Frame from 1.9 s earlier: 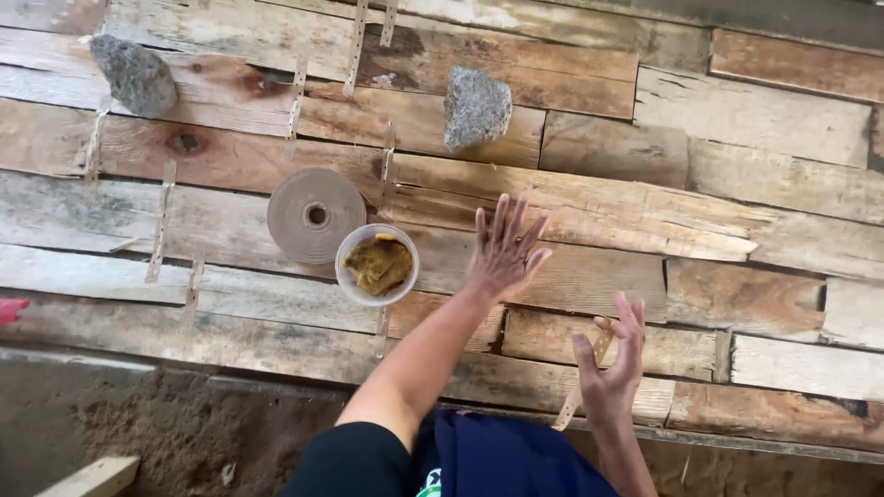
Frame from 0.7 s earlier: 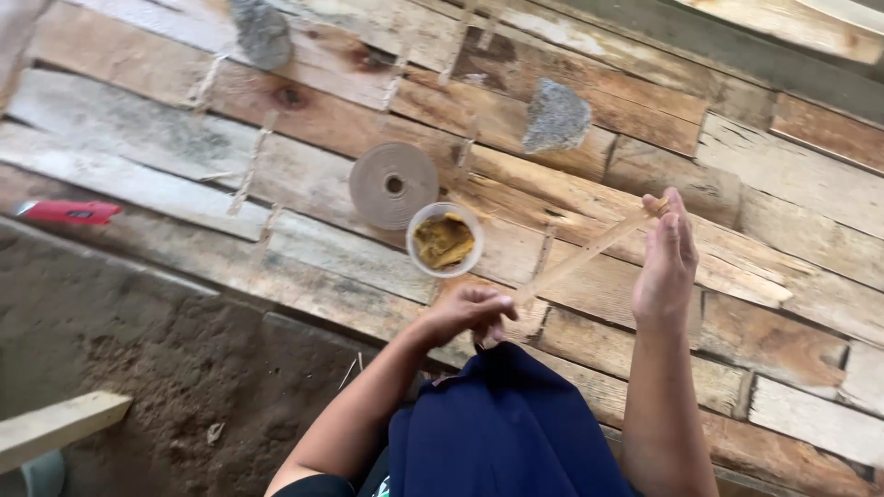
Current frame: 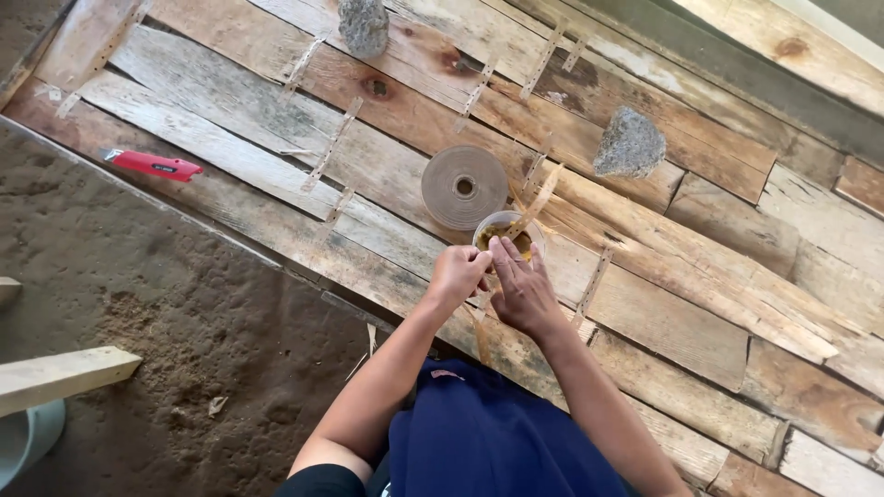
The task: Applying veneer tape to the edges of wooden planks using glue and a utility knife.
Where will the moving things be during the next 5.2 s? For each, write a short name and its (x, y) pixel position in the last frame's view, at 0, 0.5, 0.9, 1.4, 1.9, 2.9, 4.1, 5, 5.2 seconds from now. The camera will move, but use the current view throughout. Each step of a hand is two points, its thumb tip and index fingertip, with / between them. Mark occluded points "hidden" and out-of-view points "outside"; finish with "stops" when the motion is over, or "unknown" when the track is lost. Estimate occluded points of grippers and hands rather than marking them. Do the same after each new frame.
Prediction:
perforated brown veneer tape strip: (522, 224) (515, 283) (577, 274) (585, 388) (588, 376) (576, 368) (563, 392) (560, 392) (581, 391)
left hand: (490, 254)/(490, 275) (514, 294)/(519, 328) (587, 347)/(598, 340) (615, 330)/(613, 333) (624, 330)/(622, 315) (606, 305)/(606, 302) (582, 356)/(582, 355) (581, 349)/(579, 349) (604, 358)/(603, 359)
right hand: (500, 296)/(492, 244) (486, 302)/(480, 254) (617, 291)/(607, 257) (586, 402)/(594, 391) (567, 412)/(577, 403) (579, 408)/(581, 405) (614, 374)/(633, 350) (612, 374)/(633, 352) (620, 369)/(638, 354)

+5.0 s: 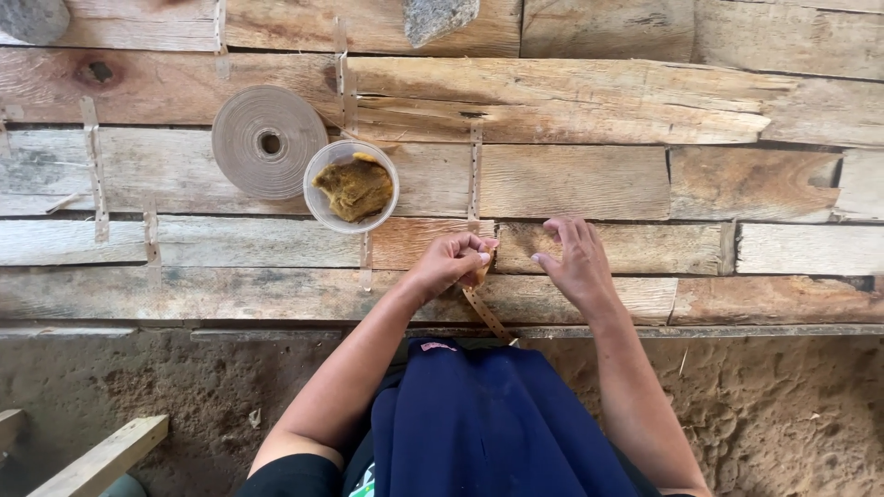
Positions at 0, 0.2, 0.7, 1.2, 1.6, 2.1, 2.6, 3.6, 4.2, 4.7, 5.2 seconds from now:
perforated brown veneer tape strip: (482, 309) (495, 304) (553, 320) (564, 316) (574, 313) (589, 307) (524, 274) (497, 274) stops
left hand: (487, 257)/(486, 256) (507, 259)/(506, 259) (592, 276)/(585, 272) (582, 280)/(581, 276) (570, 284)/(573, 277) (616, 268)/(624, 265) (520, 217)/(523, 207) (499, 210)/(494, 202) (494, 205)/(475, 172) (492, 204)/(502, 203) (505, 236)/(507, 209)
right hand: (536, 261)/(547, 230) (540, 254)/(551, 231) (687, 258)/(718, 254) (680, 256)/(716, 253) (678, 257)/(719, 252) (685, 245)/(644, 223) (524, 296)/(518, 301) (493, 285)/(488, 294) stops

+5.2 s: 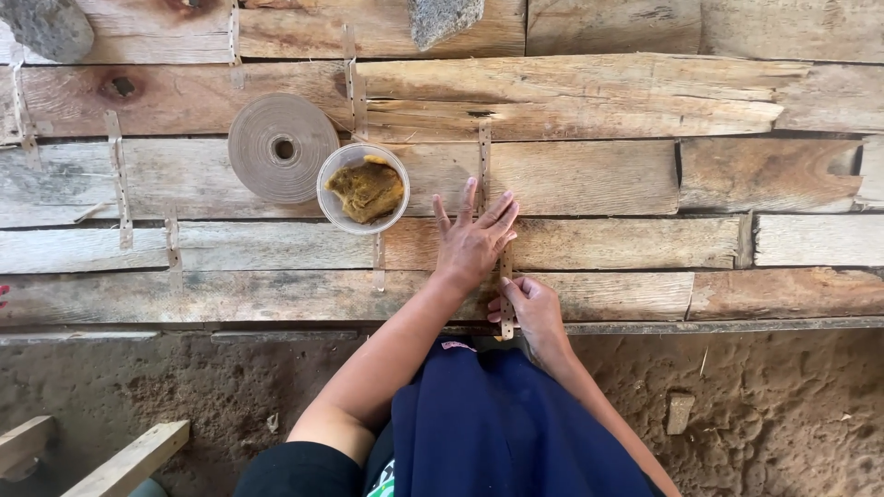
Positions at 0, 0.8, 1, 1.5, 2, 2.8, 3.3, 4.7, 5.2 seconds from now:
perforated brown veneer tape strip: (507, 273) (506, 289) (507, 288) (508, 299) (509, 314) (511, 316) (514, 319) (533, 342) (583, 316)
left hand: (514, 233)/(516, 206) (516, 263)/(515, 207) (516, 263)/(516, 206) (514, 269)/(517, 206) (519, 285)/(518, 207) (517, 288)/(519, 206) (517, 289)/(519, 206) (512, 275)/(514, 200) (564, 225)/(568, 183)
right hand: (503, 278)/(497, 292) (500, 278)/(498, 291) (501, 283)/(499, 300) (500, 287)/(499, 302) (505, 292)/(502, 298) (505, 291)/(505, 299) (504, 296)/(506, 306) (491, 287)/(539, 233) (563, 277)/(593, 272)

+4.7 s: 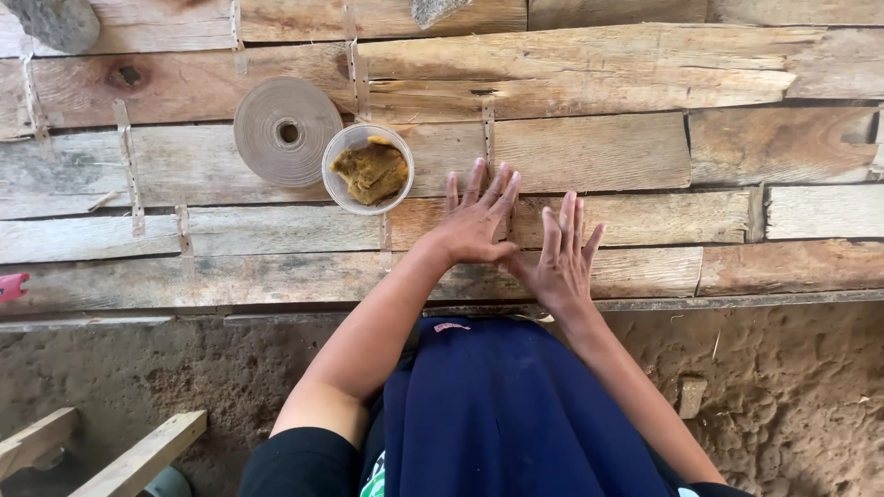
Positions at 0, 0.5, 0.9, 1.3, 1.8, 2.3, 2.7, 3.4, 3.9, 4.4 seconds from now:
perforated brown veneer tape strip: (541, 318) (591, 289) (597, 283) (606, 252) (526, 181) (393, 133) (385, 123) (281, 220) (479, 114) (559, 109)
left hand: (520, 252)/(520, 177) (571, 200)/(574, 157) (574, 200)/(578, 158) (568, 174)/(582, 129) (533, 235)/(541, 245) (344, 230)/(356, 242) (352, 203)/(361, 218) (163, 266)/(215, 298) (499, 187)/(522, 189) (549, 44)/(537, 31)
right hand: (498, 264)/(545, 210) (571, 251)/(601, 245) (593, 235)/(617, 229) (620, 200)/(629, 197) (554, 116)/(540, 118) (454, 23)/(454, 24) (380, 228)/(341, 186) (387, 220)/(353, 183) (488, 31)/outside (570, 142)/(571, 116)

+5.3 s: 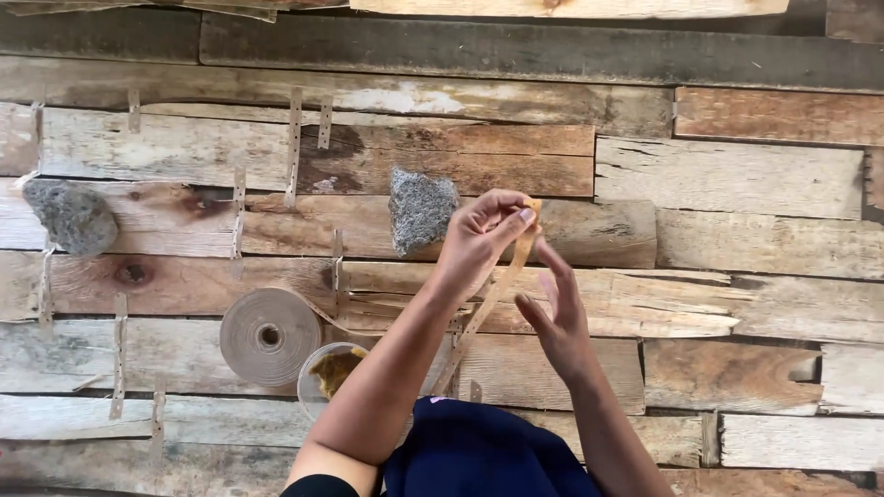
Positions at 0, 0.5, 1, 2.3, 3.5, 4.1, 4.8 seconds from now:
perforated brown veneer tape strip: (488, 304) (476, 327) (504, 281) (502, 275) (497, 280) (496, 290) (488, 295)
left hand: (535, 213)/(535, 200) (568, 230)/(569, 215) (505, 202)/(507, 195) (501, 186)/(503, 185) (494, 180)/(507, 177) (503, 214)/(504, 184) (504, 227)/(504, 183)
right hand: (513, 295)/(538, 243) (527, 282)/(525, 270) (503, 258)/(496, 266) (504, 252)/(497, 263) (498, 248)/(493, 261) (491, 248)/(490, 259) (493, 268)/(492, 287)

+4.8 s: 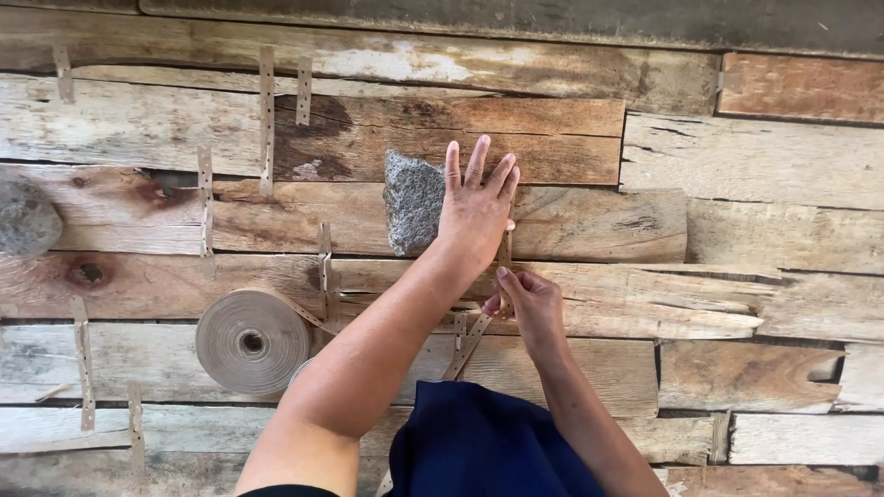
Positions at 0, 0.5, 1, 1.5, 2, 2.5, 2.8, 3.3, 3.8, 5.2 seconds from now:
perforated brown veneer tape strip: (493, 301) (490, 310) (484, 321) (487, 327) (488, 331) (484, 349) (475, 355) (487, 355) (489, 350) (501, 334)
left hand: (513, 225)/(514, 173) (507, 230)/(514, 169) (508, 247)/(516, 221) (511, 264)/(514, 222) (508, 287)/(514, 223) (506, 288)/(512, 224) (503, 285)/(510, 221) (529, 234)/(555, 163) (517, 118)/(496, 64) (525, 223)/(520, 168)
right hand: (499, 270)/(497, 291) (496, 268)/(492, 293) (496, 268)/(493, 292) (491, 281)/(489, 300) (495, 290)/(490, 301) (497, 291)/(492, 298) (486, 301)/(490, 299) (501, 283)/(524, 279) (497, 280)/(525, 276) (529, 280)/(527, 272)

